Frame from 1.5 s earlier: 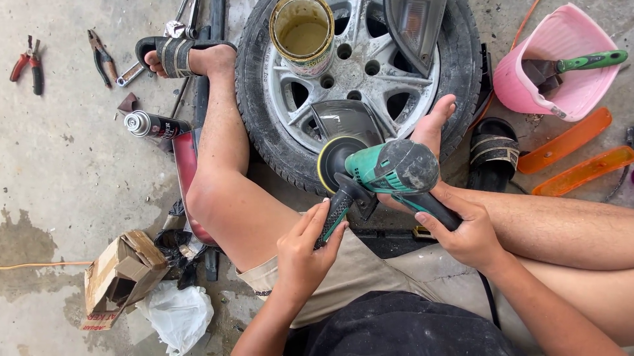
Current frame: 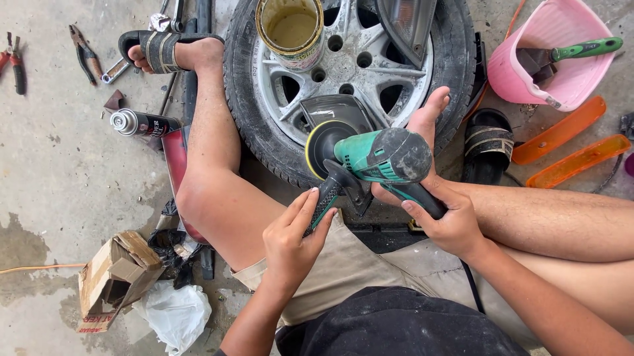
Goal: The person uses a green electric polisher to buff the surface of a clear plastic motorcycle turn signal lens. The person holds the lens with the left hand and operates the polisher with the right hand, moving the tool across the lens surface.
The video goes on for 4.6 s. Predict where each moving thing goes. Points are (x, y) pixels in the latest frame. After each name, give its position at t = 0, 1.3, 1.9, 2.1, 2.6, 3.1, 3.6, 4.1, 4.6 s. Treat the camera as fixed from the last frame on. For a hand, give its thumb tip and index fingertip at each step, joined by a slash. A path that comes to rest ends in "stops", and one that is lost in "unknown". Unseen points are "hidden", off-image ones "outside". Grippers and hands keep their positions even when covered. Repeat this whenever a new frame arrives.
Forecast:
green electric polisher: (372, 158) (348, 132) (354, 116) (363, 129) (394, 136) (398, 132) (382, 141) (407, 121) (410, 120)
left hand: (332, 209)/(319, 190) (314, 188)/(298, 168) (316, 172)/(301, 150) (325, 184)/(311, 160) (354, 181)/(343, 158) (356, 177)/(350, 153) (338, 190)/(328, 166) (360, 162)/(356, 138) (362, 158)/(358, 132)
right hand: (406, 194)/(412, 162) (389, 178)/(392, 152) (395, 164)/(400, 133) (402, 174)/(407, 142) (424, 182)/(429, 150) (426, 181)/(432, 152) (406, 191)/(415, 157) (428, 172)/(436, 146) (430, 170)/(437, 144)

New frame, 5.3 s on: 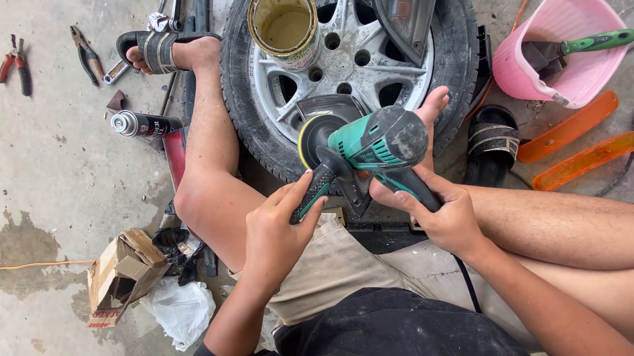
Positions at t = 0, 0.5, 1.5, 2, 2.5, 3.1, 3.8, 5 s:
green electric polisher: (367, 144) (341, 101) (354, 55) (370, 50) (381, 55) (342, 59) (315, 73) (358, 134)
left hand: (323, 199)/(312, 171) (299, 165)/(285, 137) (309, 116)/(297, 90) (324, 105)/(312, 78) (335, 106)/(323, 79) (298, 118)/(287, 93) (281, 140)/(266, 114) (326, 203)/(310, 176)
right hand: (394, 192)/(404, 158) (387, 142)/(383, 114) (397, 81)/(393, 67) (413, 76)/(408, 65) (421, 82)/(416, 72) (387, 84)/(384, 67) (364, 99)/(360, 77) (410, 169)/(408, 138)

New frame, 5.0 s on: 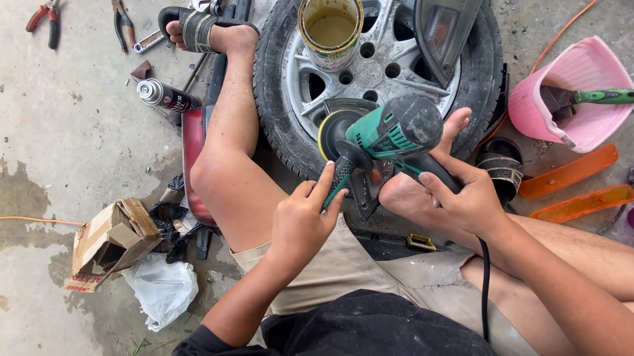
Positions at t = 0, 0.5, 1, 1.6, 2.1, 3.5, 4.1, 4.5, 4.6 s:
green electric polisher: (384, 134) (374, 128) (369, 60) (362, 35) (393, 34) (367, 43) (353, 41) (388, 45) (391, 45)
left hand: (343, 194)/(333, 166) (335, 191)/(324, 163) (326, 123)/(320, 96) (321, 80)/(311, 62) (352, 74)/(342, 59) (323, 90)/(323, 70) (313, 92)/(305, 72) (347, 90)/(338, 69) (351, 91)/(341, 69)
right hand: (427, 177)/(428, 148) (419, 171)/(420, 142) (413, 89)/(411, 81) (399, 48)/(398, 58) (429, 49)/(424, 57) (401, 61)/(396, 66) (388, 58)/(385, 62) (423, 62)/(417, 65) (428, 64)/(421, 67)

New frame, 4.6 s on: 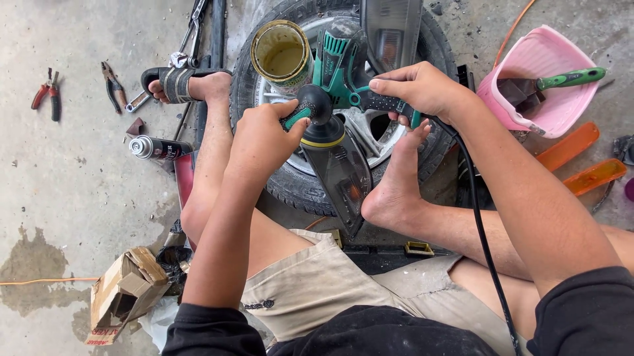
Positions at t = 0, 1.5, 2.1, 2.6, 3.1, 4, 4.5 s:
green electric polisher: (335, 75) (316, 82) (338, 82) (356, 81) (362, 81) (339, 78) (318, 81)
left hand: (306, 121)/(296, 103) (284, 134)/(273, 116) (305, 130)/(297, 110) (323, 128)/(315, 107) (326, 125)/(318, 105) (304, 127)/(297, 107) (287, 131)/(276, 111)
right hand: (370, 86)/(369, 88) (349, 96)/(347, 94) (372, 96)/(370, 94) (390, 96)/(386, 96) (398, 100)/(393, 91) (376, 97)/(372, 87) (354, 95)/(352, 96)

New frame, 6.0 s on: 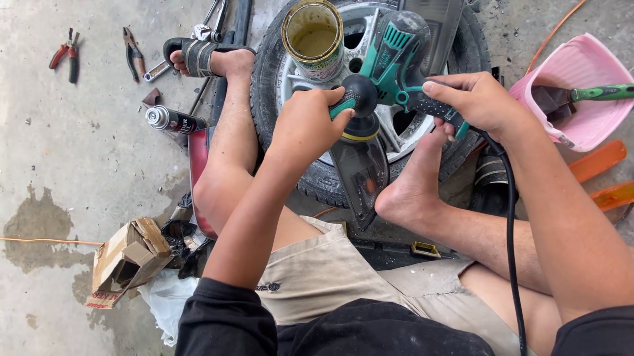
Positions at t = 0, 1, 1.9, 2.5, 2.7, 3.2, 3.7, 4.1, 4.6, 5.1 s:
green electric polisher: (388, 67) (326, 66) (336, 63) (391, 68) (397, 69) (381, 66) (347, 64) (326, 74) (341, 84) (352, 100)
left hand: (348, 113)/(341, 89) (295, 121)/(285, 101) (305, 116)/(295, 97) (348, 112)/(343, 89) (355, 112)/(350, 89) (339, 111)/(334, 89) (310, 117)/(300, 97) (294, 130)/(285, 110) (306, 143)/(297, 119) (313, 163)/(305, 138)
right hand: (424, 90)/(420, 87) (360, 79)/(364, 74) (372, 81)/(374, 77) (428, 91)/(424, 82) (432, 93)/(427, 83) (418, 87)/(415, 78) (380, 82)/(381, 80) (362, 90)/(364, 82) (381, 110)/(380, 90) (388, 130)/(385, 109)

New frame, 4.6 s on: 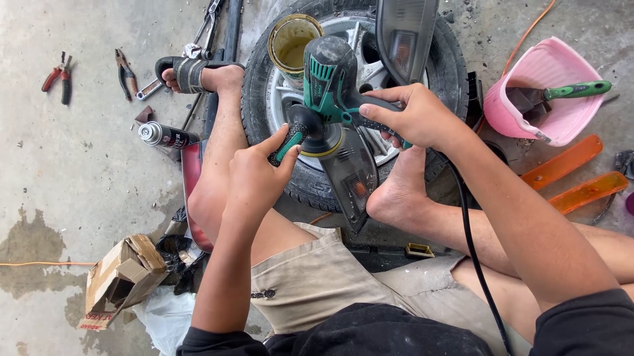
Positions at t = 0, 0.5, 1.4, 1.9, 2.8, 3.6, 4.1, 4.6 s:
green electric polisher: (327, 91) (338, 106) (351, 129) (377, 109) (378, 102) (343, 109) (381, 106) (395, 104)
left hand: (296, 148)/(287, 125) (304, 167)/(295, 144) (320, 187)/(312, 164) (338, 159)/(334, 137) (332, 148)/(327, 127) (305, 163)/(295, 142) (335, 149)/(328, 128) (347, 145)/(341, 124)
right hand: (365, 113)/(364, 96) (374, 132)/(370, 113) (396, 159)/(392, 135) (413, 142)/(409, 124) (408, 136)/(405, 120) (381, 142)/(379, 122) (412, 140)/(408, 123) (424, 139)/(420, 123)

